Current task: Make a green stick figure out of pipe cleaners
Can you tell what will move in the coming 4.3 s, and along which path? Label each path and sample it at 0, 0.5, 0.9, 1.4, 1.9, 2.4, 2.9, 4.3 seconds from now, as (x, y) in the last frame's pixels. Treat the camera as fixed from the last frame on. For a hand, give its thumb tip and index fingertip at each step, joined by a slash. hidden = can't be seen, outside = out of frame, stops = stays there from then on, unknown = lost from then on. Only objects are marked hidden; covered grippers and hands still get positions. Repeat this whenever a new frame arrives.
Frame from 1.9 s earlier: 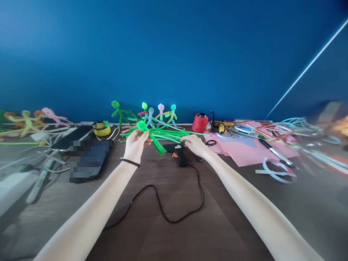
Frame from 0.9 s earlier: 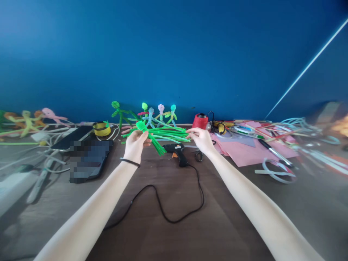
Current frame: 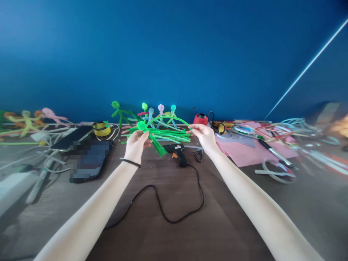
green pipe cleaner stick figure: (150, 136) (150, 136) (149, 136) (150, 136) (153, 138) (157, 140) (160, 142) (150, 149)
green pipe cleaner: (167, 115) (181, 81) (167, 114) (167, 133) hidden hidden hidden hidden
green pipe cleaner: hidden hidden hidden hidden hidden hidden (157, 125) (180, 130)
left hand: (151, 132)/(146, 135) (150, 132)/(146, 135) (149, 131)/(146, 134) (150, 132)/(147, 134) (153, 134)/(151, 136) (158, 136)/(152, 140) (160, 138)/(157, 138) (152, 146)/(155, 144)
right hand: (193, 130)/(190, 128) (197, 126)/(195, 124) (196, 130)/(195, 128) (197, 138)/(190, 138) (182, 132)/(178, 131) (180, 131)/(177, 133) (178, 133)/(175, 133) (208, 124)/(207, 128)

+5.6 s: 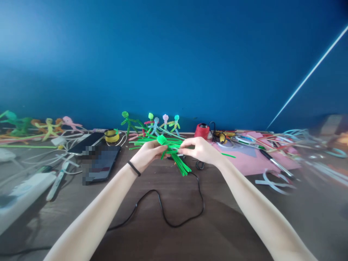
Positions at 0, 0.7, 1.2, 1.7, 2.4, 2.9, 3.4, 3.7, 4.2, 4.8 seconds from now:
green pipe cleaner stick figure: (171, 151) (174, 154) (178, 155) (171, 147) (171, 150) (170, 149) (171, 149) (173, 149) (170, 147) (170, 150)
green pipe cleaner: (188, 150) (183, 152) (186, 154) (201, 165) (198, 191) (202, 180) (200, 183) (200, 180) (169, 153) (170, 153)
left hand: (169, 146)/(168, 148) (175, 155)/(175, 156) (179, 155)/(179, 157) (171, 146)/(170, 149) (172, 151)/(169, 151) (171, 149)/(165, 153) (170, 148)/(166, 150) (171, 149)/(167, 151) (170, 147)/(167, 149) (168, 149)/(164, 154)
right hand: (180, 151)/(179, 153) (183, 151)/(180, 151) (182, 153)/(180, 154) (171, 154)/(171, 162) (165, 168)/(164, 167) (173, 155)/(167, 158) (178, 148)/(171, 149) (179, 146)/(180, 151) (169, 157)/(166, 164) (173, 154)/(176, 162)

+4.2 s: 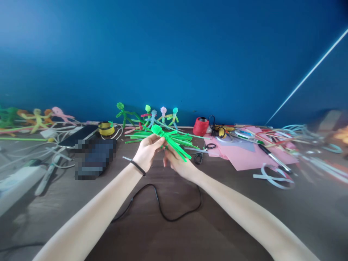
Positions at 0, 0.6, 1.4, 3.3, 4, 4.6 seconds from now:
green pipe cleaner: (166, 146) (168, 146) (214, 168) hidden (209, 171) (207, 170)
right hand: (166, 151)/(163, 158) (170, 146)/(173, 156) (170, 150)/(167, 153) unknown

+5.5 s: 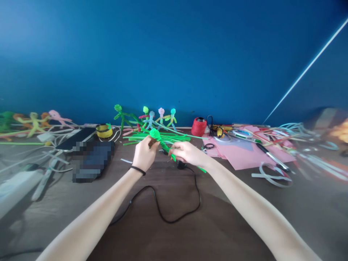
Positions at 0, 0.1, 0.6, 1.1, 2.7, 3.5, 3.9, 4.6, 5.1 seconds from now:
green pipe cleaner: (201, 169) (197, 161) (192, 167) (187, 183) hidden hidden hidden hidden hidden
left hand: (159, 143)/(159, 144) (161, 143)/(161, 145) (170, 144)/(167, 147) (164, 142)/(160, 146) (166, 141)/(161, 145) (164, 142)/(162, 145) (168, 142)/(165, 146) (161, 142)/(160, 146) (163, 142)/(162, 147)
right hand: (170, 151)/(171, 156) (174, 146)/(175, 150) (172, 148)/(171, 156) (163, 155)/(161, 162) (163, 154)/(159, 161) (174, 142)/(175, 145) (170, 145)/(169, 153) (159, 159)/(159, 165) (174, 141)/(172, 143)

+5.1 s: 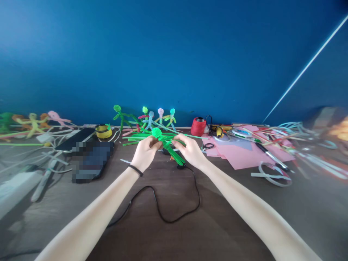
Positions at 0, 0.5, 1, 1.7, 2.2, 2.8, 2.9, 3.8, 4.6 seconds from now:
green pipe cleaner stick figure: (166, 143) (169, 144) (165, 142) (168, 144) (171, 145) (173, 147) (173, 147) (167, 144) (171, 148)
left hand: (162, 142)/(161, 147) (167, 144)/(165, 148) (161, 141)/(158, 145) (163, 144)/(162, 146) (169, 143)/(169, 146) (171, 145)/(169, 151) (170, 145)/(167, 150) (163, 144)/(164, 142) (168, 145)/(169, 146)
right hand: (173, 141)/(172, 143) (166, 149)/(167, 157) (160, 155)/(156, 157) (173, 143)/(170, 147) (173, 142)/(170, 149) (169, 149)/(169, 166) (167, 151)/(166, 166) (173, 144)/(173, 153) (172, 146)/(174, 146)

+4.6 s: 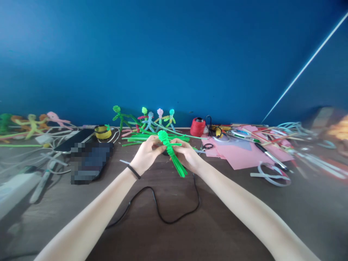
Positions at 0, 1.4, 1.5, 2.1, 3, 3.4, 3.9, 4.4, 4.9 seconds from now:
green pipe cleaner stick figure: (170, 149) (170, 148) (170, 148) (170, 149) (169, 152) stops
green pipe cleaner: hidden hidden hidden hidden hidden hidden (175, 144) (174, 144) (173, 134)
left hand: (167, 146)/(168, 146) (167, 146)/(166, 143) (168, 146)/(167, 144) (168, 143)/(163, 149) (170, 147)/(168, 147) (169, 147)/(167, 149) (172, 153)/(170, 152) stops
right hand: (171, 147)/(173, 147) (169, 148)/(169, 147) (169, 148)/(169, 147) (169, 149)/(168, 148) (167, 151)/(166, 151) (187, 134)/(185, 134) (190, 146)/(191, 145) (190, 148)/(188, 148) (198, 137)/(192, 138)

